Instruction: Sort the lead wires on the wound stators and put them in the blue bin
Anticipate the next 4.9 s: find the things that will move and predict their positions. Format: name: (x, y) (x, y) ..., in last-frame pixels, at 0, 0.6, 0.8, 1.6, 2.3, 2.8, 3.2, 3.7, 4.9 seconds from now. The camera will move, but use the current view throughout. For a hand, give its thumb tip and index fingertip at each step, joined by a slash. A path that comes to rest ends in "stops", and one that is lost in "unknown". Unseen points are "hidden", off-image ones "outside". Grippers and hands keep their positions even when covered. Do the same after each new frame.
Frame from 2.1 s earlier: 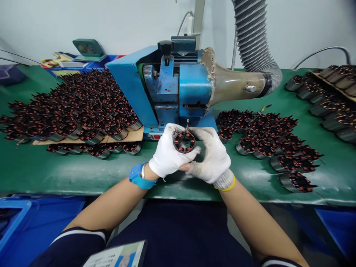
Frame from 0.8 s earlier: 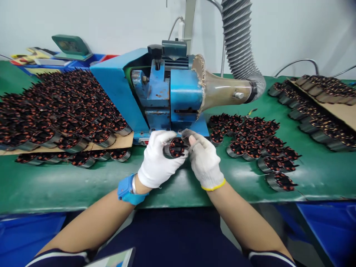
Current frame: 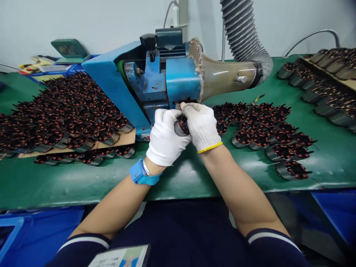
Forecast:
copper-wound stator: (182, 125) (183, 130) (181, 150) (179, 139) (184, 134) (179, 148) (180, 153) (180, 143) (179, 145)
left hand: (188, 128)/(181, 115) (189, 137)/(182, 122) (191, 156)/(181, 139) (191, 146)/(179, 129) (191, 141)/(184, 126) (173, 159)/(185, 138) (189, 164)/(183, 142) (188, 150)/(178, 130) (187, 150)/(176, 134)
right hand: (181, 103)/(179, 111) (184, 110)/(180, 117) (186, 135)/(182, 131) (180, 118)/(175, 119) (187, 115)/(182, 116) (183, 163)/(187, 139) (220, 133)/(211, 140) (186, 126)/(180, 124) (188, 128)/(182, 128)

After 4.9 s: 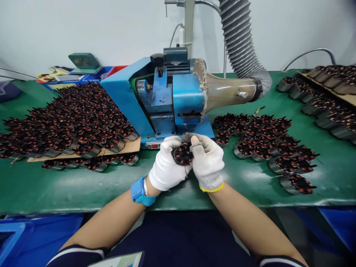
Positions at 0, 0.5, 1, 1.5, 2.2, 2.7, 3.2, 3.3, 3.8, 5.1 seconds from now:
copper-wound stator: (183, 154) (180, 153) (183, 138) (184, 134) (126, 180) (24, 207) hidden hidden hidden hidden
copper-wound stator: (296, 184) (296, 184) (296, 184) (296, 184) (296, 184) (240, 192) (206, 196) (205, 193) (208, 179) (187, 146)
left hand: (191, 159)/(180, 144) (192, 154)/(178, 143) (189, 145)/(180, 126) (190, 140)/(183, 123) (117, 178)/(137, 169) (47, 200)/(33, 197) (140, 195)/(136, 170) (176, 207)/(172, 169) (211, 184)/(207, 161) (199, 152)/(183, 131)
right hand: (192, 139)/(186, 138) (216, 128)/(212, 128) (187, 121)/(185, 122) (189, 119)/(187, 119) unknown

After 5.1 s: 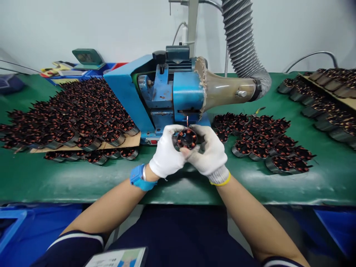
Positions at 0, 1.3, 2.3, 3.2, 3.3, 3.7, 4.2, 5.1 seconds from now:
copper-wound stator: (185, 139) (183, 140) (182, 145) (182, 140) (181, 140) (189, 150) (186, 152) (183, 131)
left hand: (197, 148)/(183, 127) (189, 145)/(182, 131) (190, 150)/(180, 134) (193, 154)/(183, 131) (191, 151)/(181, 128) (196, 162)/(191, 140) (190, 158)/(188, 142) (186, 138)/(181, 122)
right hand: (181, 150)/(190, 125) (191, 126)/(187, 125) (188, 140)/(187, 130) (217, 138)/(217, 131) (200, 148)/(204, 134) (222, 128)/(212, 135) (225, 126)/(220, 130) (188, 117)/(184, 117)

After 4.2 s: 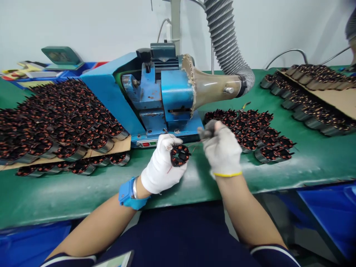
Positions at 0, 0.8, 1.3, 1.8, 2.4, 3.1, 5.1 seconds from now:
copper-wound stator: (179, 155) (174, 132) (177, 130) (179, 132) (177, 131) (170, 147) (99, 199)
left hand: (185, 158)/(181, 143) (179, 138)/(172, 123) (181, 134)/(176, 120) (182, 136)/(177, 123) (180, 138)/(176, 119) (184, 147)/(169, 136) (122, 200)/(115, 184)
right hand: (215, 124)/(211, 128) (179, 117)/(175, 118) (183, 115)/(179, 115) unknown

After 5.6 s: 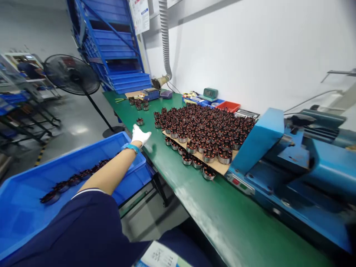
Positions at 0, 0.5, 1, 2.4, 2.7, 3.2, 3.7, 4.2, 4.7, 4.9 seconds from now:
copper-wound stator: hidden outside outside (348, 218) (349, 216) (329, 223) (334, 219) (337, 228) (337, 239) (323, 230)
left hand: (153, 133)/(139, 125) (258, 259)/(282, 249) outside/(325, 246) (334, 223)/(333, 200) (337, 221)/(329, 197) (310, 238)/(300, 197) (314, 243)/(306, 194) (315, 240)/(310, 204) (303, 237)/(309, 215) (297, 225)/(302, 206)

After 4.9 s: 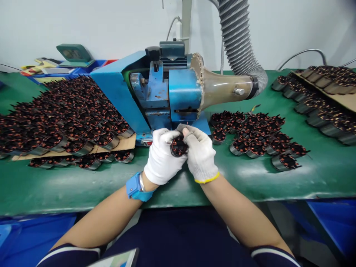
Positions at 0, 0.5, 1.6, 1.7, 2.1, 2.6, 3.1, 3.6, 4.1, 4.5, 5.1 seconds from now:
copper-wound stator: (179, 146) (181, 130) (181, 150) (181, 151) (187, 154) (190, 159) (190, 159) (190, 161) (188, 159) (190, 162) (192, 167)
left hand: (184, 146)/(178, 134) (189, 131)/(180, 119) (193, 153)/(179, 139) (194, 154)/(180, 138) (190, 161)/(191, 140) (190, 169)/(193, 151) (190, 167)/(190, 148) (191, 169)/(192, 152) (199, 171)/(190, 149) (196, 173)/(193, 154) (194, 178)/(195, 157)
right hand: (184, 129)/(178, 128) (184, 114)/(181, 116) (198, 149)/(194, 138) (203, 163)/(208, 144) (200, 166)/(185, 148) (196, 172)/(188, 142) (211, 175)/(204, 148) (201, 173)/(209, 142) (211, 193)/(214, 176) (206, 174)/(190, 165) (206, 177)/(191, 169)

